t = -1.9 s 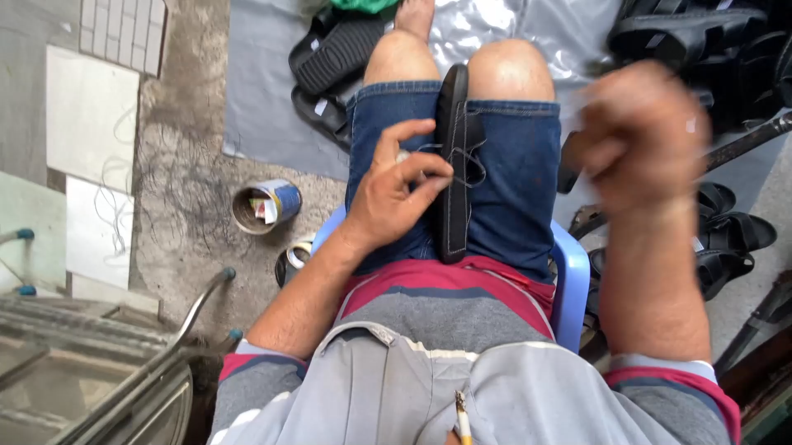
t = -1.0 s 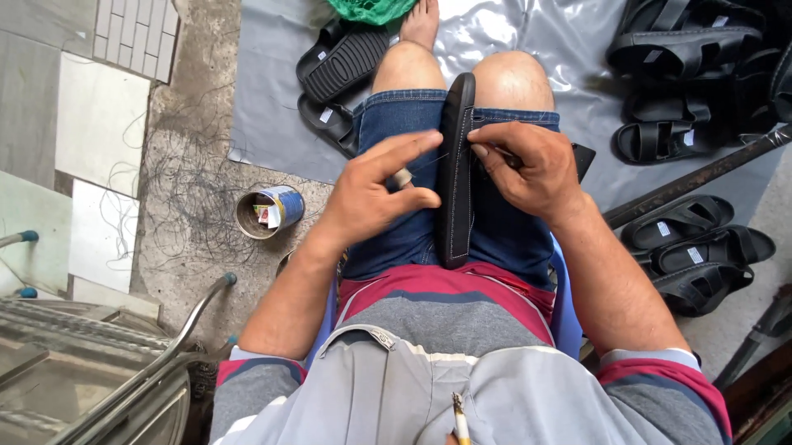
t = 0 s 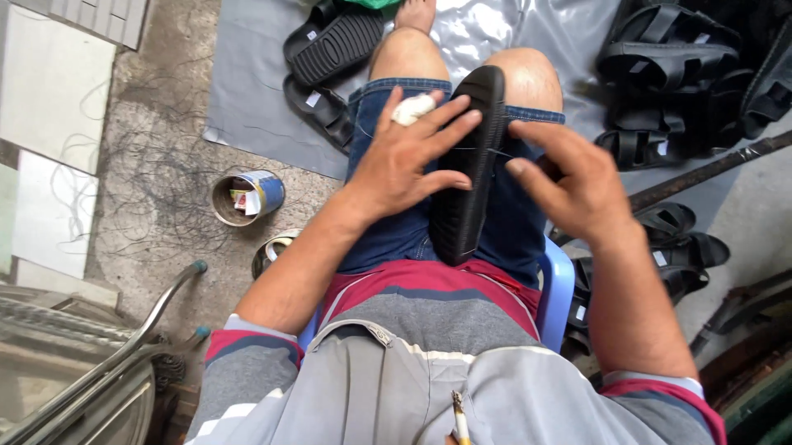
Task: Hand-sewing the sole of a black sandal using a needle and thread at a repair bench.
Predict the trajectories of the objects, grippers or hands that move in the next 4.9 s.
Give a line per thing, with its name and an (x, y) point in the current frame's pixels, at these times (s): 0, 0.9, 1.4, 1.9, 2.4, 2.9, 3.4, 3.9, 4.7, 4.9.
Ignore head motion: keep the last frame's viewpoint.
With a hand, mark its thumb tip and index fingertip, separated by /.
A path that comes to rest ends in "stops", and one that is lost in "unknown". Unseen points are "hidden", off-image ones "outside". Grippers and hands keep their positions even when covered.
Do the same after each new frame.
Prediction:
sewing awl needle: (540, 164) (535, 184) (514, 151) (491, 149) (491, 152) (492, 151) (488, 148) (482, 144) (488, 148) (536, 143)
thin sewing thread: (495, 152) (496, 163) (497, 166) (497, 166) (497, 166) (479, 165) (462, 164) (447, 163) (491, 168) (503, 169)
left hand: (468, 183)/(475, 115) (458, 192)/(465, 145) (482, 178)/(484, 117) (472, 175)/(480, 117) (468, 175)/(477, 113) (478, 177)/(484, 108) (481, 183)/(484, 111) (412, 184)/(415, 176) (442, 164)/(497, 118) (460, 156)/(488, 117)
right hand: (514, 166)/(514, 129) (515, 182)/(510, 167) (547, 167)/(517, 146) (528, 164)/(495, 140) (526, 166)/(494, 140) (525, 154)/(493, 139) (496, 146)/(494, 145) (491, 152)/(485, 141) (502, 164)/(486, 140) (571, 177)/(535, 132)

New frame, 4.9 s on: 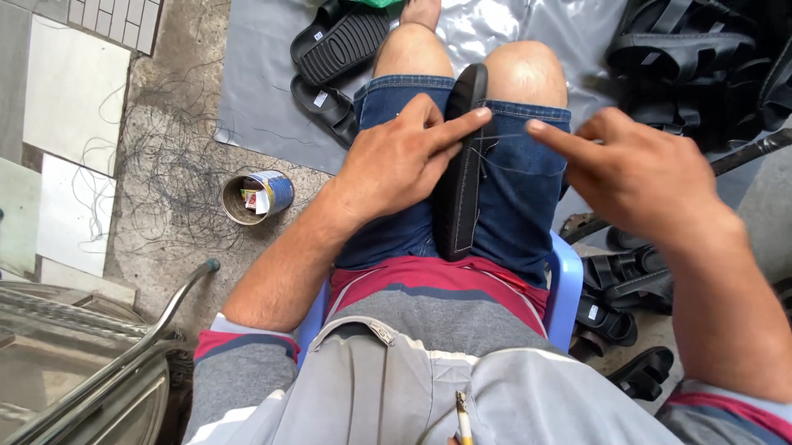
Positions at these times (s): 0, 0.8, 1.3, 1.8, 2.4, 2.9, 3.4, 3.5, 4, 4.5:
sewing awl needle: (536, 136) (546, 137) (505, 170) (518, 159) (533, 153) (523, 142) (530, 148) (530, 157) (490, 135) (488, 134)
thin sewing thread: (501, 162) (501, 138) (477, 152) (481, 155) (488, 158) (485, 137) (482, 140) (432, 139) (489, 152) hidden
left hand: (458, 149)/(484, 109) (487, 147)/(493, 132) (472, 144)/(480, 129) (467, 170)/(473, 164) (433, 159)/(446, 145) (464, 186)/(463, 130) (417, 150)/(432, 145) (340, 102)/(369, 103) (461, 160)/(469, 98) (463, 160)/(470, 101)
right hand: (571, 169)/(535, 124) (510, 135)/(515, 119) (478, 172)/(476, 175) (488, 169)/(490, 166) (507, 143)/(506, 134) (492, 129)/(492, 121) (498, 142)/(500, 135) (512, 167)/(509, 135) (528, 145)/(489, 125) (529, 146)/(489, 124)

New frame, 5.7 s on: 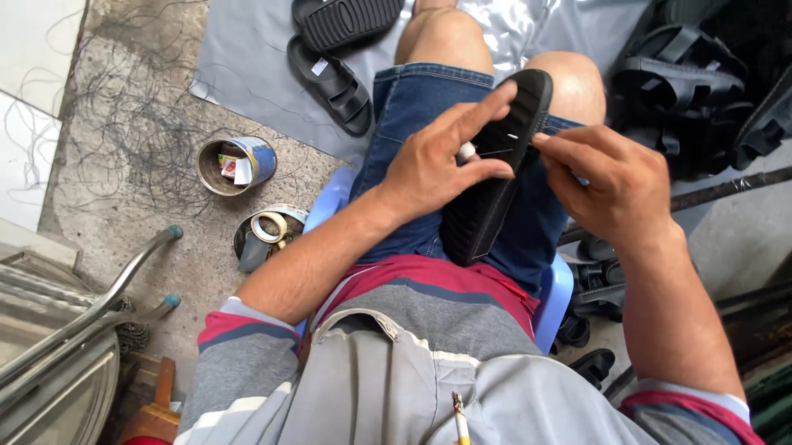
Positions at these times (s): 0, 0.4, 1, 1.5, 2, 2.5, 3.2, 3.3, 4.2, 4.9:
black sandal with white stitching: (495, 167) (494, 168) (502, 173) (515, 175) (521, 170) (515, 173) (519, 179) (506, 172) (519, 163) (517, 159)
sewing awl needle: (535, 143) (529, 145) (531, 150) (586, 141) (572, 173) (566, 166) (558, 155) (566, 153) (605, 164) (538, 138)
thin sewing thread: (495, 152) (491, 154) (544, 161) (582, 165) (534, 164) (535, 169) (503, 159) (521, 152) (478, 139) (540, 157)
left hand: (510, 175)/(506, 89) (465, 167)/(467, 167) (487, 158)/(551, 120) (550, 177)/(569, 128) (522, 174)/(530, 166) (514, 177)/(519, 173) (493, 204)/(513, 220) (477, 212)/(506, 223) (388, 80)/(410, 95) (513, 156)/(544, 88)
right hand: (548, 150)/(538, 137) (554, 156)/(532, 141) (557, 169)/(537, 139) (624, 174)/(598, 131) (555, 162)/(559, 157) (636, 170)/(624, 165) (541, 141)/(539, 131) (546, 135)/(544, 128) (587, 177)/(589, 127) (573, 157)/(542, 129)

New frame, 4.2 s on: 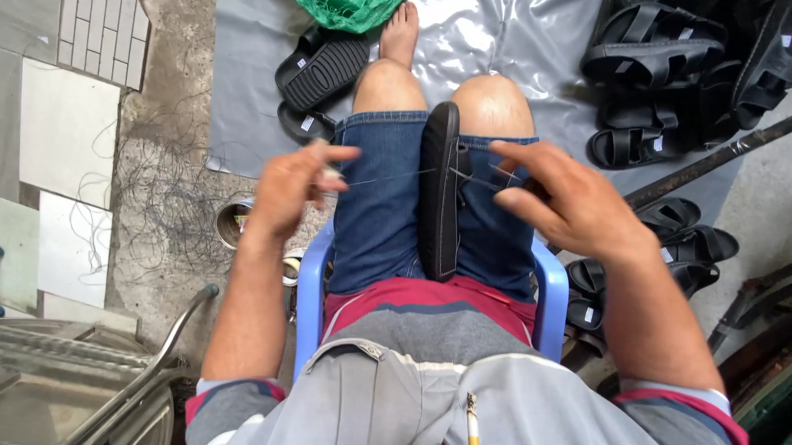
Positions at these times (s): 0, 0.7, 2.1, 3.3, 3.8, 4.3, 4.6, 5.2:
sewing awl needle: (515, 177) (459, 163) (459, 161) (488, 159) (498, 182) (499, 193) (497, 181) (494, 155)
thin sewing thread: (408, 176) (466, 180) (423, 185) (480, 181) (454, 172) (453, 184) (451, 177) (455, 154)
left hand: (322, 145)/(349, 149) (438, 185)/(442, 124) (394, 208)/(400, 198) (454, 189)/(457, 136) (441, 183)/(442, 175) (437, 202)/(441, 196) (420, 184)/(430, 150) (433, 215)/(434, 160)
right hand: (501, 192)/(494, 147) (498, 173)/(459, 156) (479, 171)/(466, 162) (523, 189)/(494, 150) (464, 177)/(463, 181) (464, 204)/(466, 197) (549, 127)/(550, 102) (461, 150)/(461, 142)

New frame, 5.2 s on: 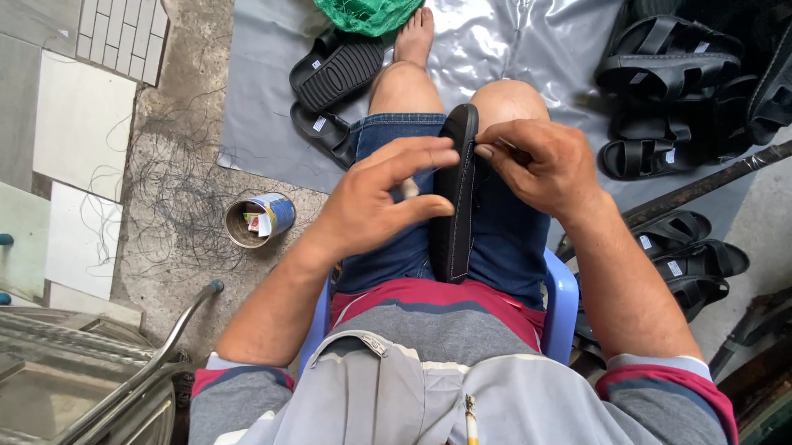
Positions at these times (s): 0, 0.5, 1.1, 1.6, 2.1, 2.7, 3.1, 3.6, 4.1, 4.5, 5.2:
sewing awl needle: (515, 153) (526, 164) (484, 155) (481, 155) (478, 157) (476, 152) (477, 154) (479, 155) (531, 147) (524, 177) (522, 165)
thin sewing thread: (475, 151) (447, 163) (482, 164) hidden hidden (446, 161) (441, 177) (460, 160) (522, 159) (485, 163) (490, 180)
left hand: (452, 211)/(456, 156) (418, 171)/(438, 150) (452, 176)/(460, 120) (455, 178)/(459, 119) (461, 177)/(464, 127) (458, 174)/(449, 121) (421, 194)/(428, 188) (455, 173)/(478, 118) (499, 182)/(500, 130) (475, 166)/(480, 158) (466, 194)/(469, 184)
right hand: (481, 147)/(482, 138) (490, 159)/(492, 150) (520, 162)/(484, 146) (519, 161)/(482, 145) (509, 154)/(478, 149) (492, 158)/(478, 149) (501, 160)/(478, 150) (501, 168)/(479, 152) (572, 164)/(535, 135) (483, 183)/(482, 172) (639, 158)/(625, 158)

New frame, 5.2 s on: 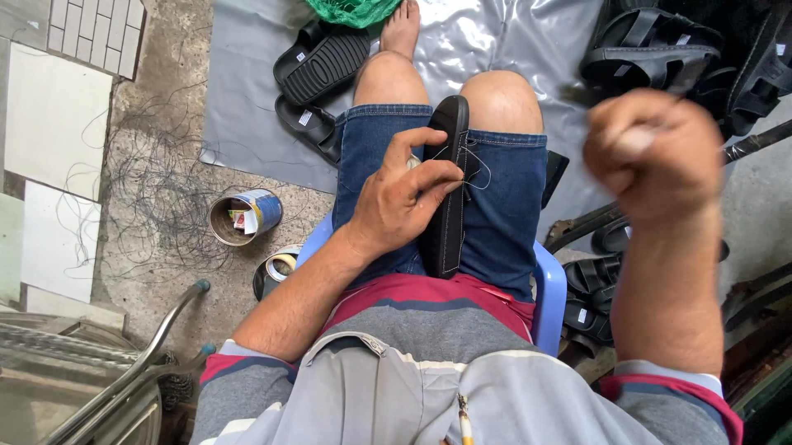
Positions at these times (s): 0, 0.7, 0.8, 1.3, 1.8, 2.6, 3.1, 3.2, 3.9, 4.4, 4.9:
sewing awl needle: (508, 155) (507, 145) (499, 143) (501, 142) (517, 139) (470, 142) (472, 136) (471, 136) (478, 140) (472, 139) (523, 121)
thin sewing thread: (476, 171) (436, 163) (432, 168) (465, 135) (418, 145) (473, 153) (473, 153) (473, 153) (432, 155) (451, 143) (497, 141)
left hand: (452, 185)/(455, 176) (421, 193)/(437, 191) (412, 214)/(433, 217) (429, 169)/(440, 140) (327, 111)/(314, 101) (449, 162)/(458, 107) (458, 163)/(461, 109) (459, 162)/(461, 107) (407, 174)/(404, 174) (446, 159)/(455, 113) (488, 165)/(485, 105)
right hand: (622, 144)/(608, 145) (485, 136)/(481, 130) (475, 135)/(470, 129) (472, 131)/(474, 128) (533, 153)/(510, 126) (507, 140)/(471, 131) (490, 139)/(474, 134) (479, 139)/(474, 133) (492, 146)/(482, 132) (487, 148)/(472, 127) (565, 142)/(527, 106)

